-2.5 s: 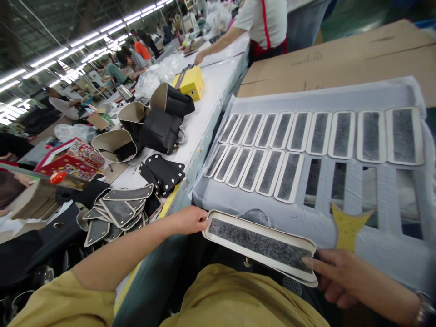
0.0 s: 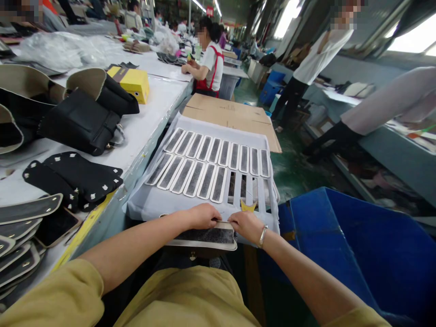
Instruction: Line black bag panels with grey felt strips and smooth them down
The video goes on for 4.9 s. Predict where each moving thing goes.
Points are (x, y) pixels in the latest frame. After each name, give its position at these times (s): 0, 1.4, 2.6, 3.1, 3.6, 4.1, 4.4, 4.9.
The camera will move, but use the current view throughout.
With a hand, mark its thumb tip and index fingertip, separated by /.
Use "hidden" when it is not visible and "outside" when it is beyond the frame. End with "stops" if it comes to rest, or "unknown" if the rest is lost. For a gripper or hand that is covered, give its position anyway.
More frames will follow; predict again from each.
left hand: (215, 223)/(220, 226) (196, 220)/(206, 221) (181, 220)/(192, 219) (177, 223)/(189, 220) (172, 221)/(185, 217) (162, 219)/(173, 215) (161, 220)/(172, 218) (163, 222)/(171, 219)
right hand: (233, 222)/(230, 226) (221, 223)/(218, 226) (208, 218)/(204, 223) (200, 221)/(191, 219) (189, 219)/(181, 219) (179, 216)/(171, 218) (172, 217)/(166, 221) (177, 218)/(170, 221)

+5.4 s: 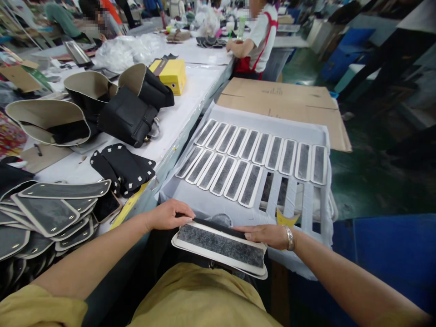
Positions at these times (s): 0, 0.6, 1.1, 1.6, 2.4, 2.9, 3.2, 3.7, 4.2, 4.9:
left hand: (190, 220)/(195, 220) (217, 270)/(226, 251) (242, 276)/(241, 278) (247, 273)/(245, 275) (243, 267)/(243, 265) (217, 265)/(214, 264) (218, 259)/(215, 260) (215, 254)/(212, 255) (202, 253)/(200, 248) (189, 246)/(186, 248)
right hand: (246, 235)/(232, 229) (264, 243)/(254, 233) (263, 285)/(258, 284) (263, 278)/(257, 282) (261, 280)/(258, 270) (252, 301)/(242, 278) (251, 300)/(239, 276) (236, 290)/(228, 267) (222, 282)/(218, 261) (209, 272)/(208, 254)

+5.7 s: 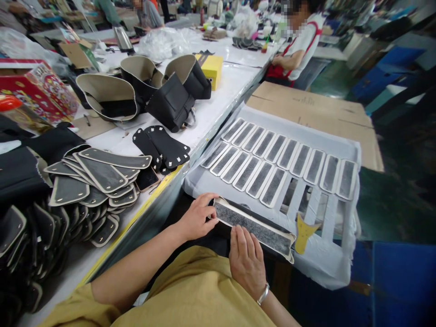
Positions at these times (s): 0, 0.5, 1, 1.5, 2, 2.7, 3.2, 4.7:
left hand: (216, 219)/(214, 222) (213, 220)/(213, 221) (211, 216)/(214, 218) (214, 220)/(219, 210) (251, 247)/(260, 219) (247, 247)/(255, 220) (230, 234)/(240, 209) (289, 277)/(305, 258)
right hand: (236, 248)/(232, 229) (224, 239)/(219, 222) (218, 234)/(215, 217) (272, 272)/(268, 251) (292, 268)/(307, 250) (263, 255)/(268, 226) (269, 255)/(272, 224) (310, 234)/(312, 237)

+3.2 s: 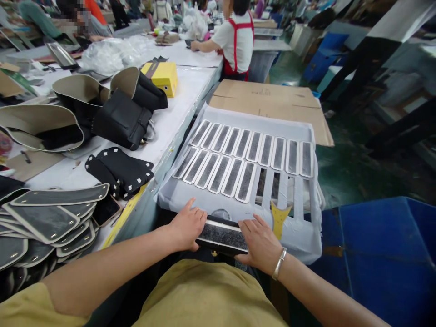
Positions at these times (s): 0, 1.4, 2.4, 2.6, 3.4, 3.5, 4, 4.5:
yellow plastic scraper: (279, 219) (279, 220) (293, 255) (272, 252) (268, 244) (268, 243) (267, 241) (268, 245)
left hand: (197, 247)/(204, 218) (256, 273)/(268, 250) (253, 272)/(267, 245) (253, 270)/(267, 243) (251, 261)/(260, 221) (252, 260)/(258, 220) (254, 260)/(257, 218) (254, 262)/(256, 226)
right hand: (235, 257)/(236, 225) (279, 220)/(282, 221) (299, 245)/(292, 257) (278, 245)/(281, 259) (270, 224)/(273, 238) (270, 224)/(272, 236) (267, 221)/(270, 231) (265, 223)/(269, 233)

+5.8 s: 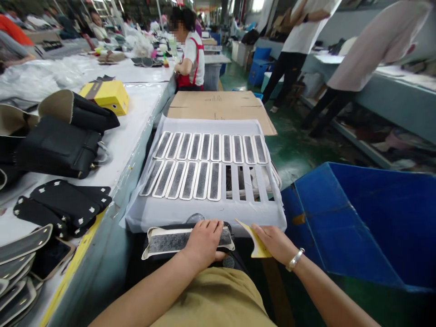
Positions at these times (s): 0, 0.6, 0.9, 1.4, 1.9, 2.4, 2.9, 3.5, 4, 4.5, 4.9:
black bag panel with grey felt strip: (189, 242) (187, 240) (188, 239) (189, 243) (184, 243) (180, 246) (180, 244) (184, 243) (187, 246) (189, 245) (181, 242)
yellow plastic scraper: (258, 242) (237, 225) (239, 217) (238, 234) (206, 233) (174, 233) (164, 228) (160, 229) (162, 230) (174, 236) (185, 226)
left hand: (226, 256)/(224, 223) (223, 255)/(219, 217) (224, 252)/(214, 213) (227, 257)/(218, 221) (125, 230)/(153, 220) (125, 238)/(153, 230) (122, 230)/(149, 221) (129, 226)/(150, 222) (134, 236)/(147, 228) (144, 236)/(151, 225) (137, 237)/(150, 228)
right hand: (251, 224)/(259, 245) (226, 210)/(235, 217) (223, 208)/(233, 210) (226, 219)/(235, 225) unknown

